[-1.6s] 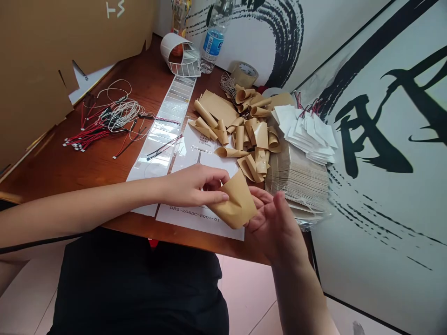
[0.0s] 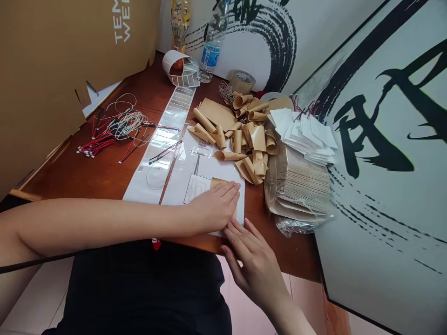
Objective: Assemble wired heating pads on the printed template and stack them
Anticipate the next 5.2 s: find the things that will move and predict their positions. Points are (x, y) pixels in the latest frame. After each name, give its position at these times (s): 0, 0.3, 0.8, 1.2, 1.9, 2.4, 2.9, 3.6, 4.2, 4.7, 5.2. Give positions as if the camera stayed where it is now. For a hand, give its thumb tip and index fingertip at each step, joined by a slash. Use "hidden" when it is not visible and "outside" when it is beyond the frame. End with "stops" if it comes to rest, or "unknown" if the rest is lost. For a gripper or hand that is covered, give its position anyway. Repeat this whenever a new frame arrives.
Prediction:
heating wire with red-black leads and connector: (166, 152) (166, 152) (166, 152) (166, 152) (173, 150) (199, 158) (206, 153) (213, 159) (208, 159) (207, 168) (203, 160)
left hand: (231, 207)/(240, 194) (240, 210)/(244, 183) (196, 144)/(198, 149) (151, 106)/(157, 115) (171, 151)/(172, 150) (205, 147)/(201, 149) (207, 150)/(210, 147) (206, 142)/(208, 145) (197, 147)/(199, 151) (197, 152)/(197, 155) (192, 149)/(205, 140)
right hand: (227, 243)/(218, 227) (228, 242)/(221, 235) (224, 151)/(222, 191) (210, 173)/(221, 203) (218, 160)/(211, 175) (208, 158)/(206, 157) (207, 158)/(207, 167) (213, 158)/(213, 171) (229, 140)/(215, 155) (228, 153)/(231, 145) (203, 170)/(197, 171)

